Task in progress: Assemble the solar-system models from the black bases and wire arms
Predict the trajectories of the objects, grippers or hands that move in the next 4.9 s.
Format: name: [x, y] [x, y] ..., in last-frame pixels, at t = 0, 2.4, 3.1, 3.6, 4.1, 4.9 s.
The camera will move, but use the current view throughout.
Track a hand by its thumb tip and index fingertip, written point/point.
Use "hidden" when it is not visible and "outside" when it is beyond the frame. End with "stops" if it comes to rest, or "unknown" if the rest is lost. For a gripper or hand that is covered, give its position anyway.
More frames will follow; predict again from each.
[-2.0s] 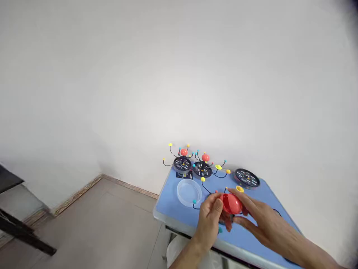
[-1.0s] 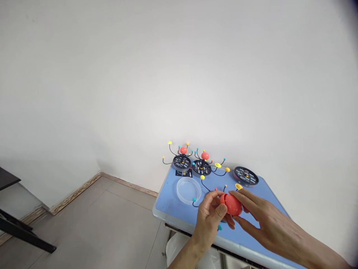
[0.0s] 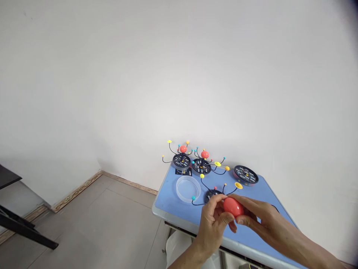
red sun ball: [233, 207] [230, 192] [229, 192] [227, 192] [227, 189] [224, 193]
black base with wire planet arms: [214, 198] [220, 208] stops
left hand: [233, 212]/[232, 201] [220, 200]/[224, 194] [221, 199]/[224, 194] [221, 198]/[226, 200] unknown
right hand: [235, 214]/[224, 205] [227, 187]/[232, 198] [227, 187]/[230, 194] [225, 188]/[231, 198] [220, 191]/[230, 197] [222, 195]/[226, 198]

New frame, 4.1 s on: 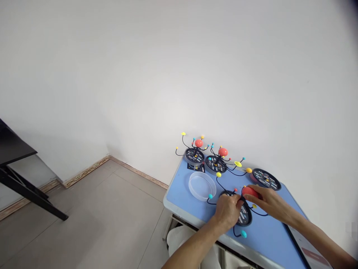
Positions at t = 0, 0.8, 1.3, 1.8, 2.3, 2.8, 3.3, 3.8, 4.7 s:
right hand: [242, 194]/[252, 201] [242, 197]/[247, 202] [241, 195]/[249, 200] [250, 198]/[252, 200] [249, 197]/[253, 201] unknown

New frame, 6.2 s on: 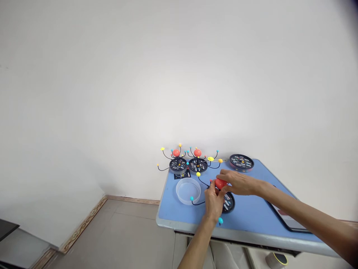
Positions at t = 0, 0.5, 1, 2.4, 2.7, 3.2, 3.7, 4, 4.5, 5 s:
red sun ball: [220, 183] [219, 184] [220, 184] [218, 182] [219, 182] [220, 183] [220, 183] [220, 184] [227, 187] [228, 188]
black base with wire planet arms: [224, 200] [224, 201] [224, 200] [223, 200] [223, 200] [221, 199] [221, 199] [221, 200] [227, 204] [230, 205]
left hand: [227, 186]/[224, 184] [228, 185]/[224, 184] [226, 189]/[220, 180] [226, 184]/[224, 184] [224, 188]/[220, 182] [215, 197]/[214, 194] [207, 213]/[210, 222] [211, 209]/[210, 225] [215, 221]/[214, 232] [224, 211]/[222, 225]
right hand: [225, 185]/[225, 188] [227, 186]/[221, 190] [223, 179]/[221, 183] [225, 185]/[224, 186] [225, 185]/[224, 185] [241, 178]/[241, 181] [236, 196]/[235, 203] [236, 198]/[233, 203] [243, 202]/[241, 207] [245, 204]/[242, 207]

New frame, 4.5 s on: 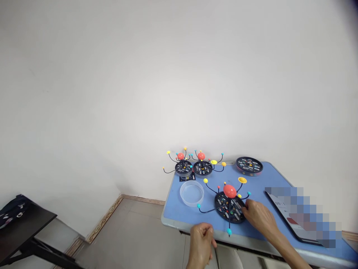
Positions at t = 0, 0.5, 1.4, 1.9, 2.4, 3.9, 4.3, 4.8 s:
red sun ball: [230, 191] [231, 192] [241, 205] [224, 193] [192, 178] stops
black base with wire planet arms: [230, 208] [233, 210] [242, 224] [224, 212] [193, 194] stops
clear round plastic dish: [192, 194] [192, 194] [192, 194] [192, 194] hidden hidden hidden [194, 205]
left hand: [215, 224]/[216, 234] [224, 214]/[224, 228] [236, 224]/[230, 233] [216, 213]/[212, 220] [186, 194]/[184, 201] [184, 195]/[182, 195] stops
right hand: [248, 207]/[246, 212] [250, 209]/[248, 213] [261, 225]/[259, 232] [241, 210]/[240, 217] [209, 192]/[207, 196] [204, 191]/[204, 194] [200, 187]/[203, 191] [199, 187]/[202, 187]

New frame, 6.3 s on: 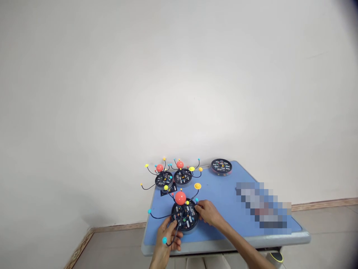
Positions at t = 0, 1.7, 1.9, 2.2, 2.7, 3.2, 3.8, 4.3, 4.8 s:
red sun ball: [180, 198] [199, 201] [203, 199] [210, 191] [216, 181] [219, 175] [220, 172] [222, 175] [224, 175]
black base with wire planet arms: [185, 215] [203, 218] [208, 216] [214, 208] [219, 197] [223, 189] [224, 187] [226, 191] [227, 191]
black round base on clear dish: [222, 166] [225, 168] [229, 167] [241, 168] [259, 171] [265, 174] [268, 175] [271, 177] [271, 177]
left hand: [178, 216]/[176, 217] [199, 219]/[193, 218] [203, 220]/[195, 215] [212, 213]/[204, 209] [218, 205]/[212, 201] [222, 198]/[218, 195] [224, 194]/[217, 192] [225, 198]/[220, 195] [225, 199]/[220, 194]
right hand: [191, 209]/[194, 211] [228, 168]/[231, 167] [233, 168]/[235, 167] [246, 170]/[249, 170] [273, 174]/[274, 183] [280, 175]/[281, 185] [283, 177]/[285, 187] [288, 179]/[290, 190] [288, 178]/[289, 190]

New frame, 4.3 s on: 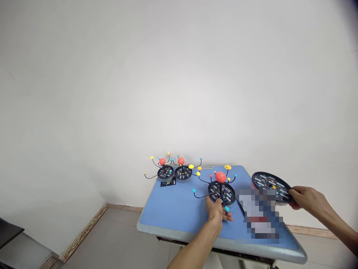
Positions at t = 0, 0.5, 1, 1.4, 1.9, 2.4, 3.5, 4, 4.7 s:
red sun ball: [220, 177] [222, 177] [225, 180] [223, 177] [221, 173] [222, 169] [226, 163] [225, 159] [225, 159]
black base with wire planet arms: [222, 193] [222, 193] [225, 196] [223, 194] [221, 189] [223, 184] [227, 177] [226, 173] [225, 172]
black round base on clear dish: [272, 187] [273, 188] [274, 187] [273, 187] [273, 188] [273, 188] [274, 190] [275, 191] [273, 199]
left hand: [219, 199]/[215, 196] [218, 199]/[215, 195] [220, 202]/[216, 197] [218, 198]/[214, 193] [216, 193]/[212, 189] [219, 188]/[215, 185] [225, 181]/[221, 180] [224, 174]/[223, 176] [225, 176]/[224, 178]

